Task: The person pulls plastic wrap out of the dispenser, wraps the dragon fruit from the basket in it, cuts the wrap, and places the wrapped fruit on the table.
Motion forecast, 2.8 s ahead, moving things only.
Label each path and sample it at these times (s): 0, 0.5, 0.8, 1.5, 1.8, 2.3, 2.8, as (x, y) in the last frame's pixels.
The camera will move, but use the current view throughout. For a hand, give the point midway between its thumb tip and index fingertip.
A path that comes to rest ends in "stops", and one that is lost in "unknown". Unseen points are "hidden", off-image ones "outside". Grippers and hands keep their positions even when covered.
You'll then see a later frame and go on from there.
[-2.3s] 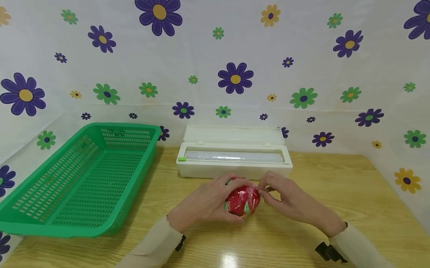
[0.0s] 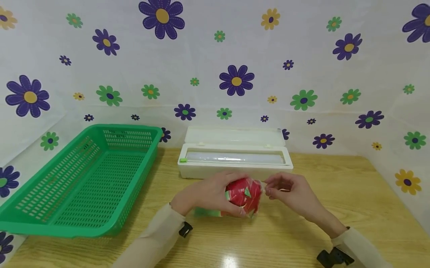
clear plastic wrap sheet: (245, 197) (241, 201) (241, 200) (237, 201) (238, 202) (241, 198) hidden
left hand: (240, 191) (240, 191) (228, 182) (207, 196) (208, 192) (211, 186) unknown

